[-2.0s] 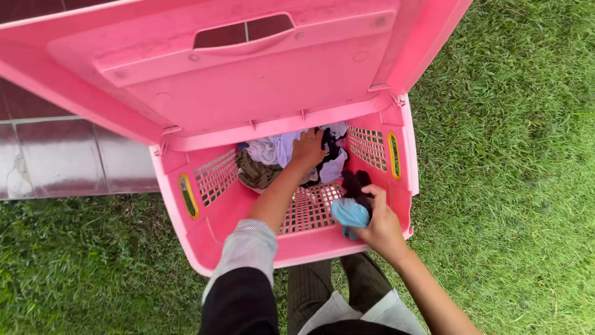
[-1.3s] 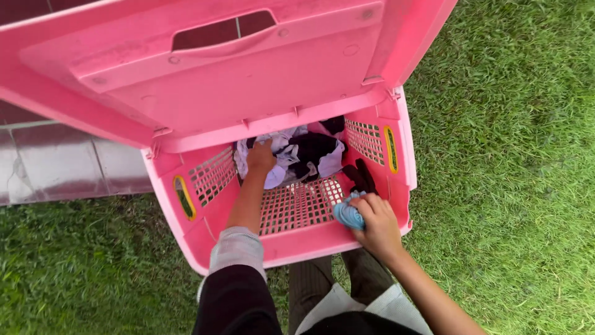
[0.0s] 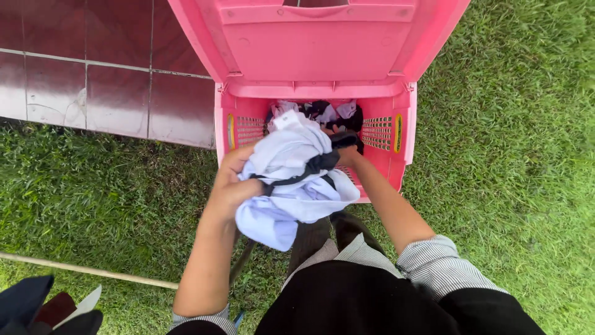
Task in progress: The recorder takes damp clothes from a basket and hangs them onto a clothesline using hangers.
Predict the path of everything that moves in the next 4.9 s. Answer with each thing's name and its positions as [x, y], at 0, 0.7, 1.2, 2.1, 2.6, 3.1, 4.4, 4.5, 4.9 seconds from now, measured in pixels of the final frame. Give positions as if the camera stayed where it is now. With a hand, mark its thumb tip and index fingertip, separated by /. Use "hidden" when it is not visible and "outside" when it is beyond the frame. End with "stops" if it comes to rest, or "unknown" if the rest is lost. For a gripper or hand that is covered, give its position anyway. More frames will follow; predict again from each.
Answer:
black underwear: [333, 154] [332, 115] [375, 105] [311, 133] [279, 172] [271, 183] [243, 270] [252, 274] [262, 273]
pale lavender garment: [291, 177] [280, 144] [284, 153] stops
left hand: [264, 189]/[273, 149] [315, 171]/[282, 121] [321, 153]/[320, 138] [283, 206]/[236, 176] [286, 270]/[214, 243] [266, 275]/[241, 254] outside/[232, 330] outside outside
right hand: [328, 151]/[330, 128] [346, 135]/[341, 114] [422, 152]/[424, 129] [271, 181]/[266, 138] [239, 289]/[218, 221] outside outside/[196, 299] [205, 317]/[219, 270] [211, 324]/[202, 326]

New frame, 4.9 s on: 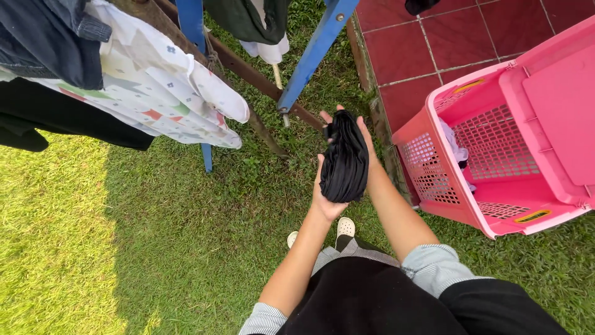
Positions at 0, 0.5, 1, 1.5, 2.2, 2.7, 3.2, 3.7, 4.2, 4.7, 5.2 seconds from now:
black underwear: [344, 158] [337, 125] [329, 138] [352, 128] [311, 117] [259, 143] [47, 283] outside outside outside outside
left hand: [321, 153]/[347, 153] [334, 148]/[322, 142] [284, 135]/[307, 135] [367, 131]/[371, 113] [368, 128]/[362, 136] [299, 155]/[294, 159] [40, 278]/outside outside outside outside outside
right hand: [358, 117]/[332, 114] [324, 131]/[321, 107] [336, 162]/[326, 147] [339, 99]/[340, 111] [299, 125]/[300, 117] [233, 137]/[242, 132] [19, 273]/[22, 265] outside outside outside outside

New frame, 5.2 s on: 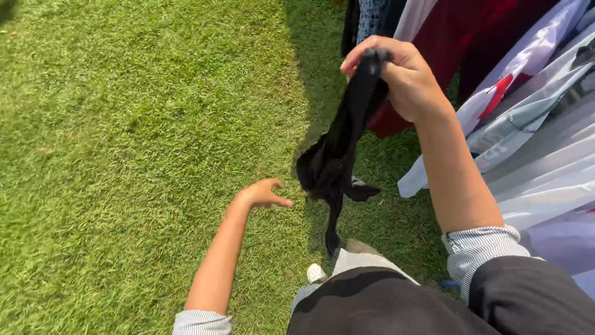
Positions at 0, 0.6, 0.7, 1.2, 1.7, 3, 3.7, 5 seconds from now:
black underwear: [342, 144] [367, 34] [364, 21] outside outside outside outside outside
left hand: [296, 198]/[285, 190] [343, 87]/[347, 98] [331, 56]/[341, 63] outside outside outside outside outside
right hand: [363, 63]/[346, 69] outside outside outside outside outside outside outside

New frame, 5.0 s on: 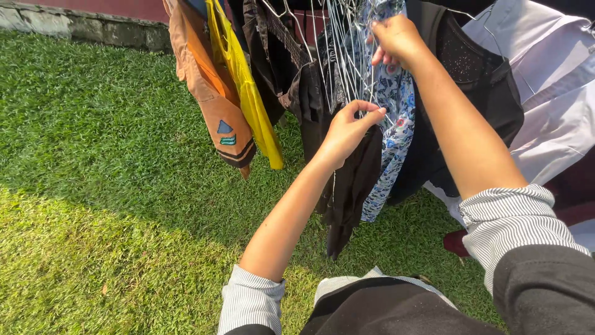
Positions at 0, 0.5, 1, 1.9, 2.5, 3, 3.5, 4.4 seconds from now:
black underwear: [353, 186] [357, 171] [338, 178] [340, 181] [336, 189] [331, 197] [331, 185] [352, 186]
left hand: [380, 114]/[375, 113] [401, 88]/[381, 101] [366, 82]/[355, 84] [361, 101]/[354, 92] [359, 123]/[351, 125] [346, 125]/[339, 127] [344, 121]/[339, 123] [381, 99]/[369, 95]
right hand: [377, 32]/[370, 44] [377, 32]/[374, 43] [388, 26]/[385, 34] [385, 37]/[386, 25] [410, 26]/[404, 43] unknown

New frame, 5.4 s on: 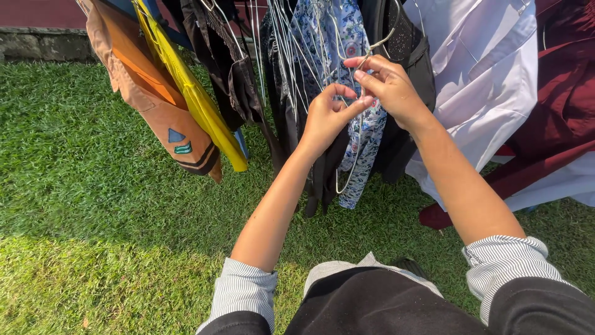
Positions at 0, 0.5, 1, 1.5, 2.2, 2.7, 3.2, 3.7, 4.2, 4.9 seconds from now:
black underwear: [324, 177] [312, 209] [313, 207] [331, 206] [383, 213] [390, 219] [377, 243] [349, 240] [330, 246] [333, 247]
white wire hanger: [358, 116] [331, 120] [339, 119] [443, 194] [472, 225] [476, 228] [443, 267] [440, 248] [478, 263] [466, 235]
bunch of thin wire hangers: [330, 61] [326, 55] [328, 67] [357, 119] [378, 173] [376, 195] [360, 215] [346, 227] [330, 236] [302, 209]
left hand: [366, 105]/[354, 104] [340, 123]/[338, 116] [353, 127]/[344, 120] [382, 152]/[363, 110] [354, 175]/[369, 180] [357, 197]/[377, 205] [328, 205]/[345, 214] [304, 209]/[320, 217] [305, 213]/[311, 218] [313, 194]/[308, 195]
right hand: [359, 75]/[347, 68] [344, 40]/[336, 24] [323, 13]/outside [396, 135]/[381, 117] [435, 181]/[425, 180] [428, 198]/[421, 189] [445, 267]/[437, 276] [433, 240]/[426, 254] [465, 240]/[478, 256] [437, 239]/[426, 233]

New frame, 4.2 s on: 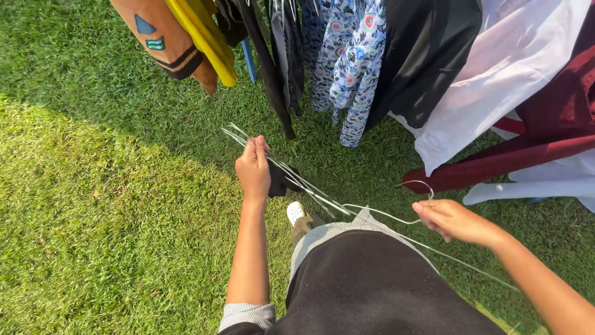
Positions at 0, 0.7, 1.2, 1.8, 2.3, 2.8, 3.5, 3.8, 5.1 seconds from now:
black underwear: [280, 180] [276, 179] [296, 173] [327, 163] [294, 131] [279, 107] [278, 124] [285, 133] [461, 179]
white wire hanger: [423, 233] [411, 202] [429, 188] [428, 205] [502, 185] [423, 25] [372, 28] [447, 91] [515, 156]
bunch of thin wire hangers: [284, 170] [255, 134] [268, 133] [347, 132] [481, 64] outside outside hidden hidden
left hand: [260, 140]/[268, 148] [266, 121]/[265, 122] [311, 121]/[307, 124] [351, 110]/[353, 115] [308, 46]/[308, 24] [304, 19]/outside [296, 92]/[289, 90] [291, 98]/[305, 65] [391, 33]/[377, 26]
right hand: [419, 208]/[427, 227] [380, 198]/[374, 190] [352, 170]/[350, 136] [398, 177]/[388, 169] [594, 112]/[568, 95] outside outside [517, 52]/[508, 39] [555, 184]/[527, 164]

